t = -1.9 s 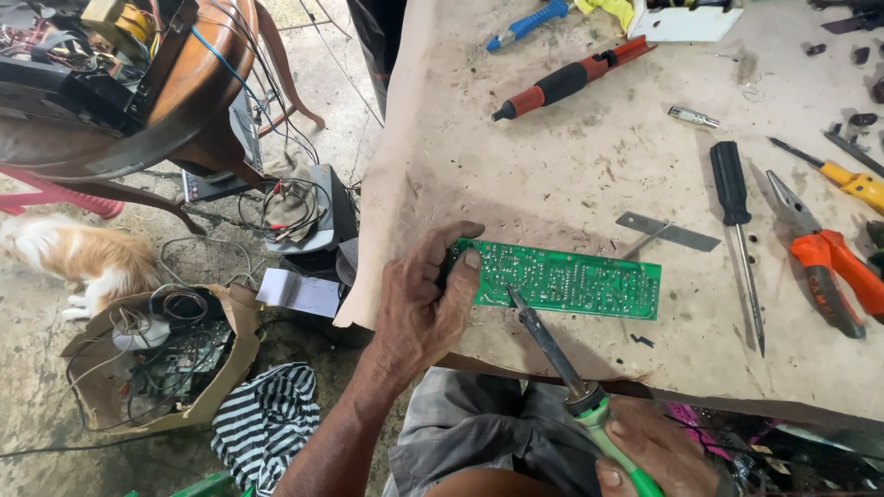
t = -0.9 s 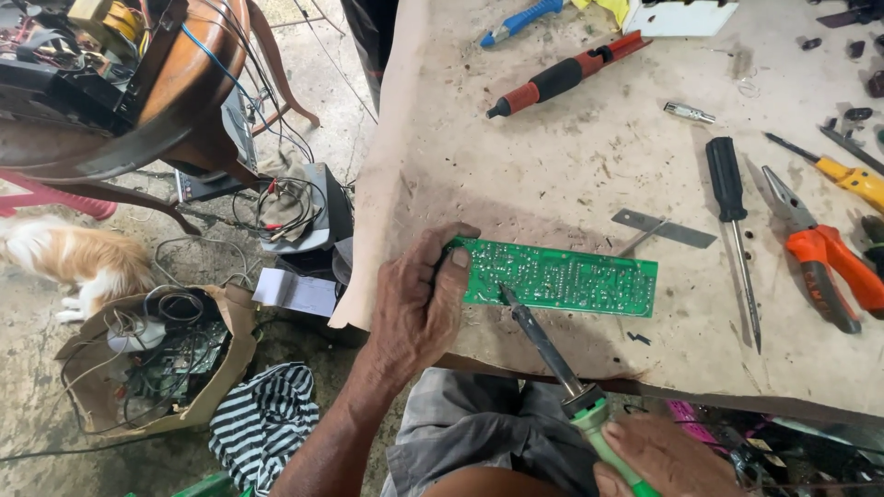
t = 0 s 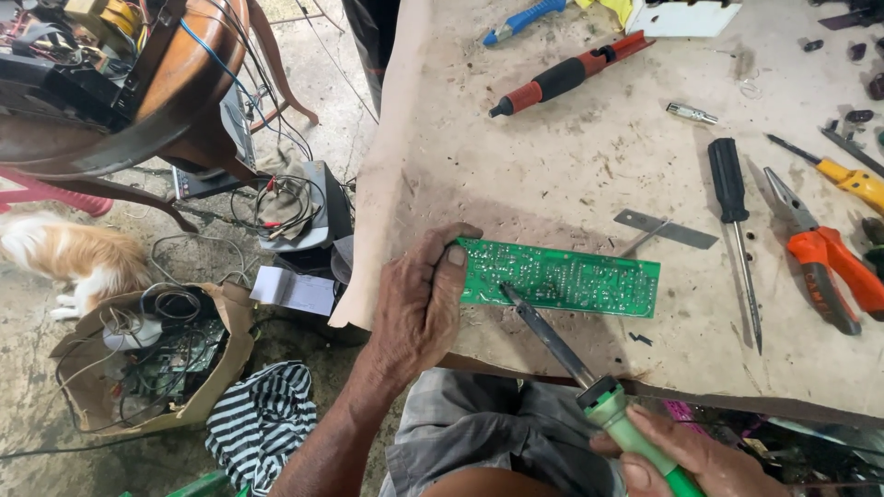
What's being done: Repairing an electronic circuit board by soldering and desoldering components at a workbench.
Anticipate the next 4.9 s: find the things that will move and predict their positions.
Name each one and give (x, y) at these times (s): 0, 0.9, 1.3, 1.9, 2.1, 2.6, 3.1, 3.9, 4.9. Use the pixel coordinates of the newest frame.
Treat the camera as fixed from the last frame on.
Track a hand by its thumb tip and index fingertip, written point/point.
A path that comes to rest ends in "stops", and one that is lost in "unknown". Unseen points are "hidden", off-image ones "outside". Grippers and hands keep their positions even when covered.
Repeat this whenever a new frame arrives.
green and yellow circuit board: (555, 279) (557, 278) (559, 279) (556, 279) (556, 279) (556, 277) (553, 281) (584, 273) (576, 244)
green-handled soldering iron: (602, 400) (604, 396) (616, 406) (587, 405) (586, 405) (603, 394) (605, 377) (667, 342) (662, 311)
left hand: (455, 253)/(482, 238) (457, 252)/(482, 237) (458, 252)/(483, 238) (458, 252)/(483, 238) (458, 253)/(483, 237) (458, 251)/(482, 236) (455, 255)/(480, 239) (517, 289)/(503, 223) (519, 253)/(509, 198)
right hand: (642, 406)/(591, 440) (623, 462)/(630, 390) (621, 483)/(627, 414) (606, 477)/(616, 403) (601, 489)/(613, 414) (641, 399)/(596, 442) (615, 456)/(620, 372) (733, 384)/(710, 329) (653, 380)/(671, 333)

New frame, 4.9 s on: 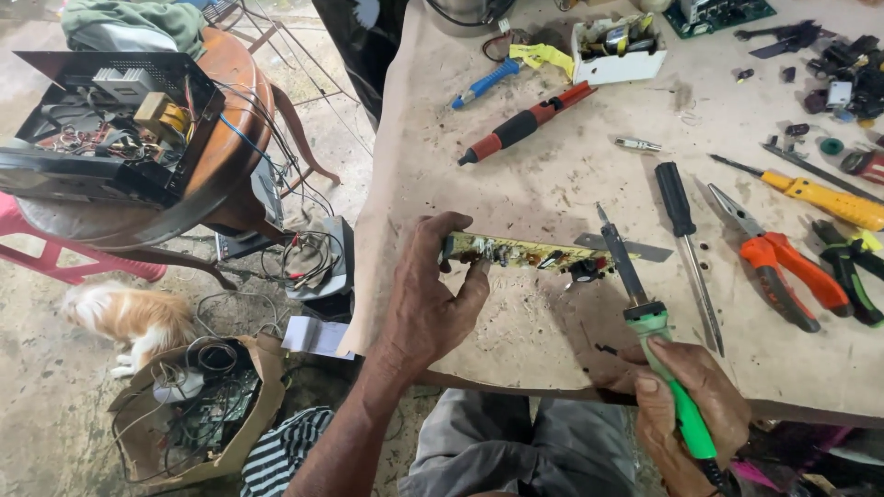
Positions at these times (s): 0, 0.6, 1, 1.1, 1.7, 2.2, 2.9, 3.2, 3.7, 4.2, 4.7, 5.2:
green and yellow circuit board: (528, 255) (534, 257) (518, 268) (514, 262) (535, 240) (524, 266) (551, 257) (599, 243) (611, 239) (638, 235) (763, 235) outside
green-handled soldering iron: (646, 319) (654, 307) (595, 236) (592, 237) (614, 230) (613, 243) (637, 233) (688, 246) (695, 250) (721, 252) (816, 272) (870, 309)
tiny electronic component: hidden hidden hidden hidden hidden hidden hidden hidden (443, 225) (479, 250) (521, 231) (599, 205)
left hand: (483, 267)/(467, 222) (490, 273)/(460, 221) (496, 286)/(458, 225) (487, 280)/(433, 228) (451, 281)/(454, 261) (480, 266)/(471, 220) (518, 253)/(507, 204) (480, 250)/(489, 221) (473, 256)/(475, 264) (471, 250)/(480, 254) (516, 236)/(533, 219) (591, 210)/(598, 210)
right hand: (647, 387)/(658, 339) (641, 378)/(631, 331) (580, 286)/(585, 263) (578, 285)/(582, 266) (592, 273)/(597, 257) (594, 287)/(610, 269) (592, 325)/(618, 261) (622, 315)/(670, 268) (630, 316)/(683, 272) (643, 311)/(708, 276) (697, 319)/(802, 304) (751, 331)/(870, 337)

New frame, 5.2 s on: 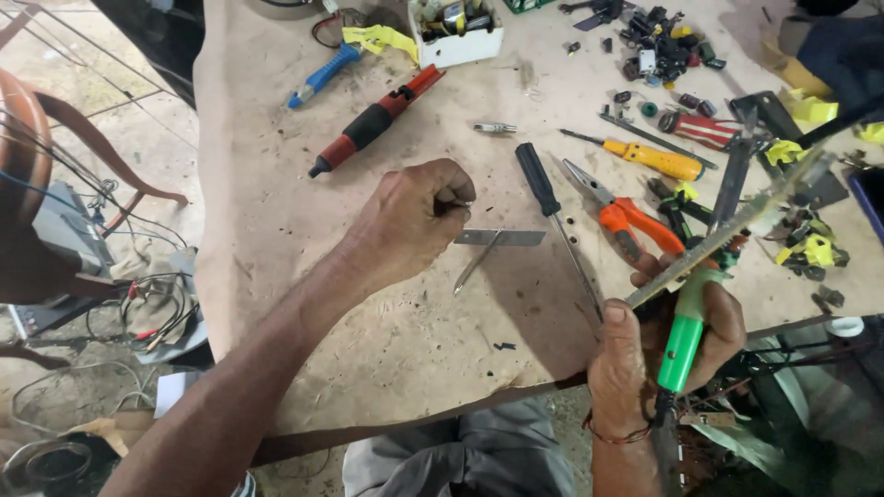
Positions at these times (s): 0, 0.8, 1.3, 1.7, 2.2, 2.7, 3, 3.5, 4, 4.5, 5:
green and yellow circuit board: (725, 235) (760, 302) (641, 257) (488, 227) (470, 237) (472, 244) (470, 251) (486, 283) (482, 271) (482, 278) (479, 279)
green-handled soldering iron: (704, 269) (726, 269) (657, 262) (571, 233) (555, 244) (573, 237) (574, 235) (588, 236) (593, 239) (588, 238) (584, 237)
left hand: (459, 211)/(466, 210) (626, 60)/(641, 69) (529, 118)/(541, 90) (474, 279)/(454, 267) (460, 256)/(434, 252) (451, 262)/(449, 235) (464, 275)/(457, 253) (452, 324)/(459, 262) (439, 304)/(418, 235) (443, 304)/(424, 256) (443, 307)/(421, 262)
right hand: (620, 307)/(708, 294) (652, 322)/(747, 328) (586, 314)/(658, 286) (512, 307)/(559, 257) (499, 312)/(538, 273) (521, 312)/(563, 263) (522, 310)/(563, 262) (543, 304)/(579, 261) (546, 302)/(587, 264) (543, 306)/(581, 264) (542, 305)/(578, 262)

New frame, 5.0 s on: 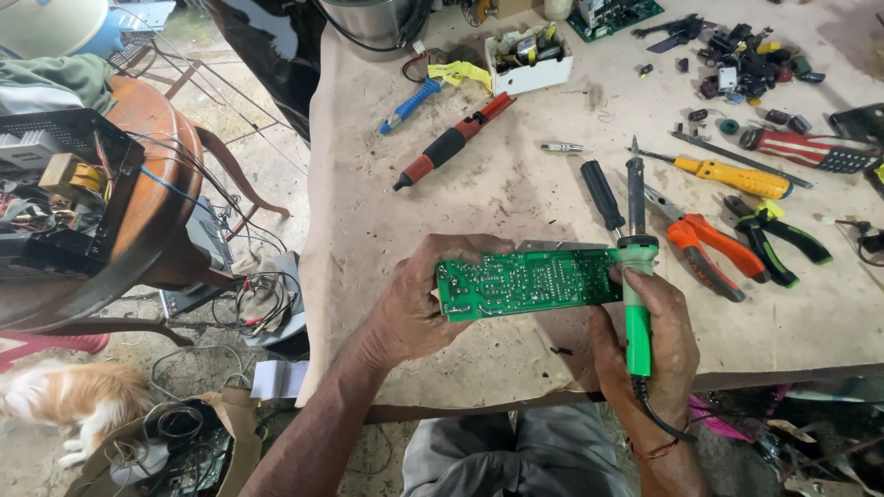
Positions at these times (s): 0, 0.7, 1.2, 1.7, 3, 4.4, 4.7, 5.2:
green and yellow circuit board: (529, 282) (522, 259) (513, 242) (515, 239) (544, 270) (544, 273) stops
green-handled soldering iron: (638, 250) (626, 253) (629, 253) (628, 263) (584, 418) (590, 415) (589, 417) (590, 425)
left hand: (492, 301)/(475, 260) (485, 277)/(465, 233) (479, 255)/(455, 227) (478, 250)/(450, 220) (511, 302)/(494, 267) (511, 299)/(498, 269) (513, 298)/(500, 270) (519, 311)/(504, 273)
right hand: (594, 314)/(630, 273) (589, 312)/(618, 273) (591, 313)/(621, 272) (600, 333)/(628, 289) (612, 480)/(618, 423) (598, 475)/(617, 419) (598, 475)/(618, 423) (593, 495)/(618, 436)

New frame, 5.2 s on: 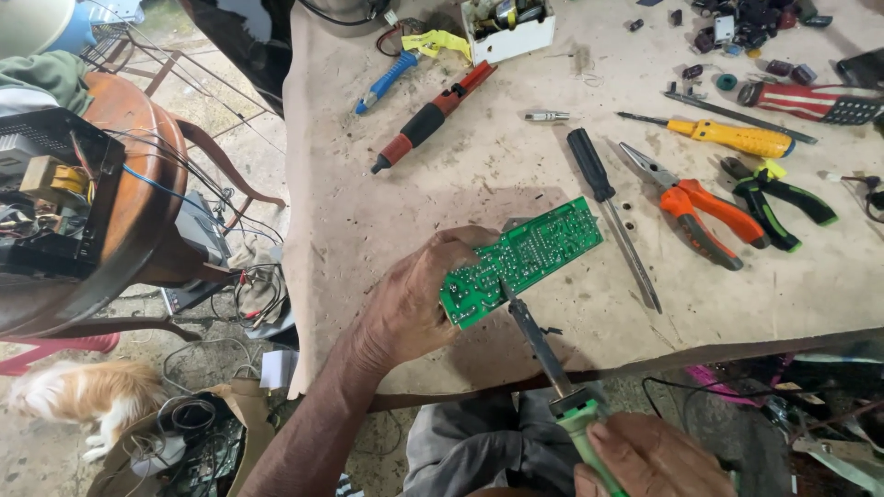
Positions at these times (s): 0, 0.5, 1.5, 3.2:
green and yellow circuit board: (522, 262) (525, 265) (526, 264) (520, 242)
green-handled soldering iron: (576, 409) (580, 413) (590, 422) (609, 251)
left hand: (494, 299)/(474, 261) (497, 300)/(478, 261) (499, 300)/(477, 264) (475, 279)/(471, 227)
right hand: (581, 478)/(602, 420) (585, 461)/(595, 435) (608, 439)/(598, 410) (596, 296)/(587, 290)

